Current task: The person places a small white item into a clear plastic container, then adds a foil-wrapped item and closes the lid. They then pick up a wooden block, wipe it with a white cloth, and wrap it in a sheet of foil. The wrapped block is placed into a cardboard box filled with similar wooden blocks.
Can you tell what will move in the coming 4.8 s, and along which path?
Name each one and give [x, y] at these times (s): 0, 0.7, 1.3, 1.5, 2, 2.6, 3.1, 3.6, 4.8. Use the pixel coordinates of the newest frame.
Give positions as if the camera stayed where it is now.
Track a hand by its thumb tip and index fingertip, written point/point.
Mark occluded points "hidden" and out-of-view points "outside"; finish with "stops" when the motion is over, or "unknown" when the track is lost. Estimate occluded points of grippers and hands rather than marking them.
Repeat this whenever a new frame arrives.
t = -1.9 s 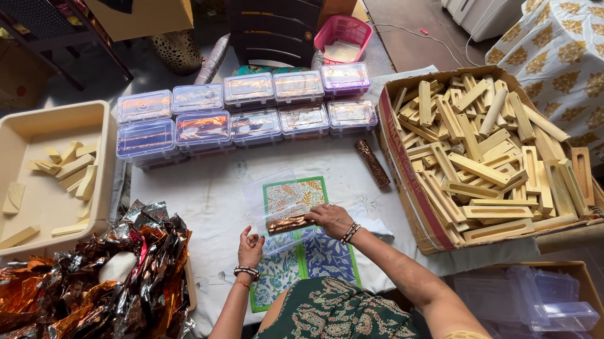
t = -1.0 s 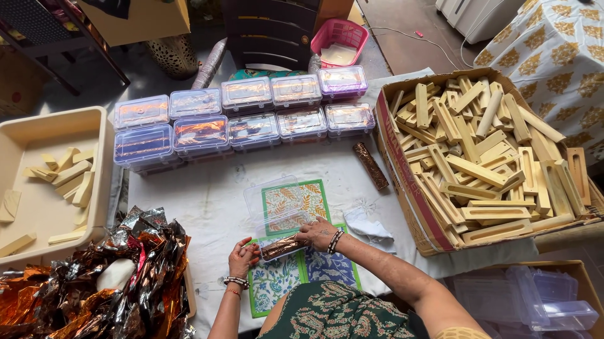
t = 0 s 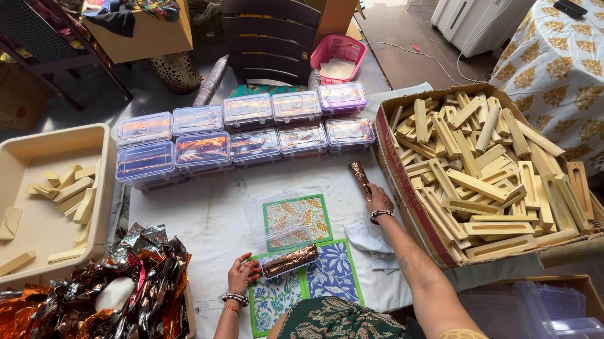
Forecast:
copper foil-wrapped block: [361, 181] [351, 199] [310, 232] [308, 239] [299, 223] [296, 225] [292, 232] [280, 242] [278, 248]
left hand: [252, 260]/[250, 253] [248, 259]/[246, 252] [284, 236]/[269, 205] [291, 241]/[289, 212] [283, 222]/[276, 214] [278, 235]/[274, 221] [272, 244]/[268, 227] [265, 254]/[258, 245] [280, 281]/[251, 242]
right hand: [366, 198]/[369, 183] [355, 215]/[358, 199] [334, 235]/[318, 228] [333, 239]/[316, 234] [326, 237]/[319, 214] [324, 226]/[320, 212] [316, 230]/[311, 216] [298, 239]/[298, 230] [296, 237]/[298, 231]

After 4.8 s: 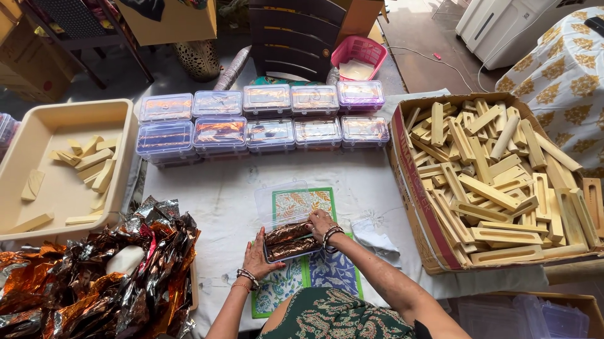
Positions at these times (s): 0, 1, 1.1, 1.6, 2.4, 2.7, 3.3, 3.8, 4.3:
clear plastic container with hinged lid: [292, 241] [293, 241] [293, 241] [292, 239] [290, 239] [289, 237] [301, 168] [282, 131] [271, 128]
left hand: [287, 266]/[262, 226] [265, 225]/[254, 217] [257, 217]/[253, 212] [278, 245]/[264, 221] [273, 249]/[260, 231] [269, 243]/[260, 231] [265, 247]/[253, 230] stops
right hand: [306, 225]/[308, 219] [310, 206]/[317, 197] [314, 196]/[318, 190] [310, 234]/[311, 215] [310, 238]/[313, 217] [308, 243]/[314, 216] [322, 175]/[330, 162] [304, 136]/[312, 131] [293, 135]/[301, 129]

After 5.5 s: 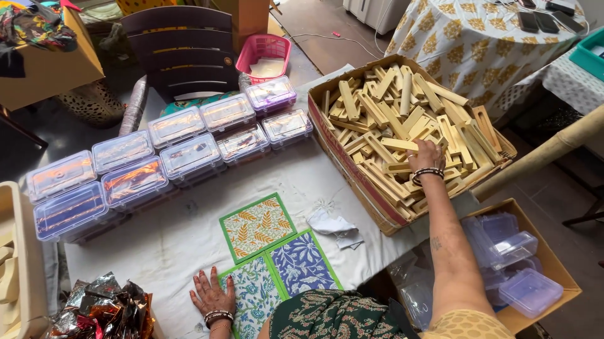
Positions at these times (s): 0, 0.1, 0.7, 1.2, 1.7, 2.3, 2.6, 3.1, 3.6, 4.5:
slotted wooden block: [398, 144] [398, 144] [391, 142] [397, 128] [395, 123] [279, 207] [265, 244] [266, 245] [271, 245] [266, 251]
left hand: [230, 277]/[212, 266] [230, 277]/[213, 266] [232, 278]/[214, 267] [234, 278]/[216, 268] [236, 278]/[219, 267] [237, 278]/[219, 267] [236, 278]/[218, 266] [246, 256]/[231, 245] [263, 257]/[251, 244] [265, 262]/[260, 262]
right hand: [407, 150]/[415, 141] [403, 155]/[412, 144] [386, 145]/[393, 133] [402, 140]/[407, 126] [397, 142]/[406, 123] [305, 207]/[292, 197] [282, 245]/[266, 224] [329, 243]/[331, 222] [337, 239]/[331, 226] [323, 243]/[315, 230]

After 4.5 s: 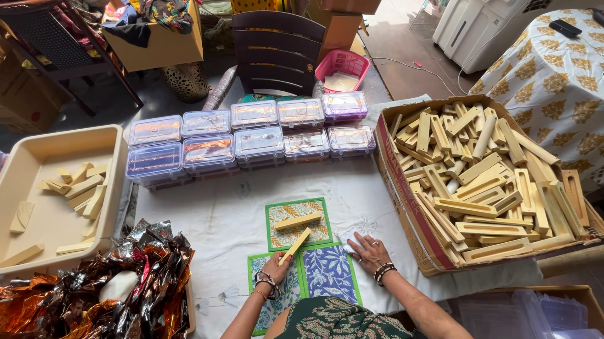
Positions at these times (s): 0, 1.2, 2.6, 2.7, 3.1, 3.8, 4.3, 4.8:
white wiping cloth: [360, 245] [318, 227] [309, 227] [322, 214] [307, 234] [306, 254] [346, 230] [349, 224]
slotted wooden block: [295, 245] [305, 225] [312, 245] [316, 241] [310, 230] [301, 237] [295, 242] [284, 246]
left hand: [290, 256]/[285, 256] [308, 242]/[301, 229] [311, 244]/[312, 247] [311, 247]/[313, 248] [322, 263]/[311, 239] [305, 267]/[304, 245] [291, 252]/[285, 239] [281, 226]/[279, 205]
right hand: [350, 256]/[346, 241] [333, 203]/[317, 209] [321, 214]/[320, 221] [333, 205]/[331, 214] [307, 223]/[305, 223] [302, 266]/[310, 256] [340, 243]/[343, 223] [358, 255]/[343, 234]

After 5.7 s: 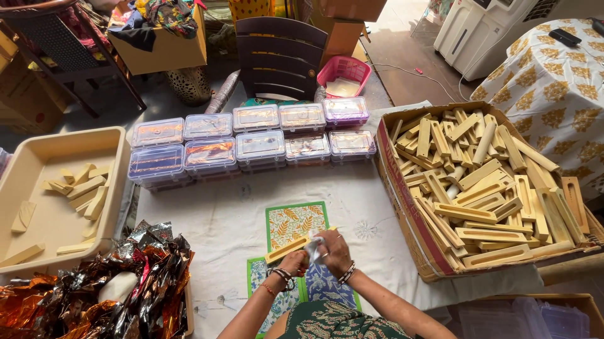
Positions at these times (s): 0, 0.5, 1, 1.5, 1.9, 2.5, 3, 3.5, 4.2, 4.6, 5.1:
white wiping cloth: [316, 248] [347, 224] [319, 234] [314, 262] [336, 229] [329, 238] [317, 236] [315, 256] [310, 251] [322, 230] [308, 244]
slotted wooden block: [319, 240] [318, 235] [317, 228] [308, 266] [308, 247] [315, 260] [317, 246] [305, 263] [325, 233] [307, 233] [304, 237]
left hand: [308, 248]/[308, 263] [307, 248]/[310, 250] [321, 260]/[318, 249] [310, 271]/[313, 241] [302, 262]/[290, 252] [318, 287]/[314, 262] [324, 277]/[316, 250] [306, 267]/[311, 237] [315, 264]/[311, 252] [317, 259]/[303, 233] [299, 252]/[304, 225]
right hand: [317, 239]/[315, 236] [355, 209]/[346, 218] [321, 222]/[322, 214] [305, 261]/[308, 258] [327, 230]/[329, 237] [327, 225]/[327, 232] [309, 235]/[311, 229] [311, 270]/[314, 261] [303, 246]/[306, 238] [326, 213]/[316, 222] [304, 255]/[305, 254]

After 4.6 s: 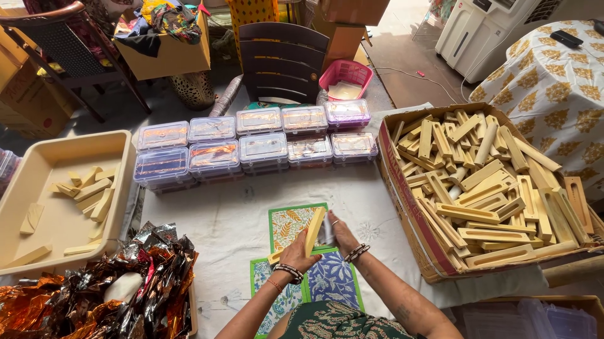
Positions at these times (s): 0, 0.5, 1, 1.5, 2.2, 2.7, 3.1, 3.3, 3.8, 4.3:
white wiping cloth: [327, 229] [314, 243] [337, 228] [326, 233] [328, 230] [331, 246] [323, 234] [315, 244] [326, 223] [318, 247]
slotted wooden block: [313, 231] [310, 235] [307, 240] [315, 250] [322, 233] [314, 255] [308, 244] [325, 237] [317, 227] hidden
left hand: [323, 258]/[308, 232] [305, 250]/[310, 223] [303, 261]/[298, 246] [322, 273]/[320, 250] [314, 254]/[308, 225] [308, 268]/[305, 249] [318, 250]/[309, 244] [322, 254]/[317, 257] [323, 250]/[312, 232] [308, 260]/[311, 240]
right hand: [332, 212]/[322, 221] [310, 254]/[310, 252] [328, 238]/[330, 233] [321, 231]/[323, 226] [314, 231]/[315, 229] [325, 260]/[326, 253] [317, 230]/[320, 220] [314, 242]/[312, 238] [323, 216]/[318, 219] [310, 257]/[312, 250]

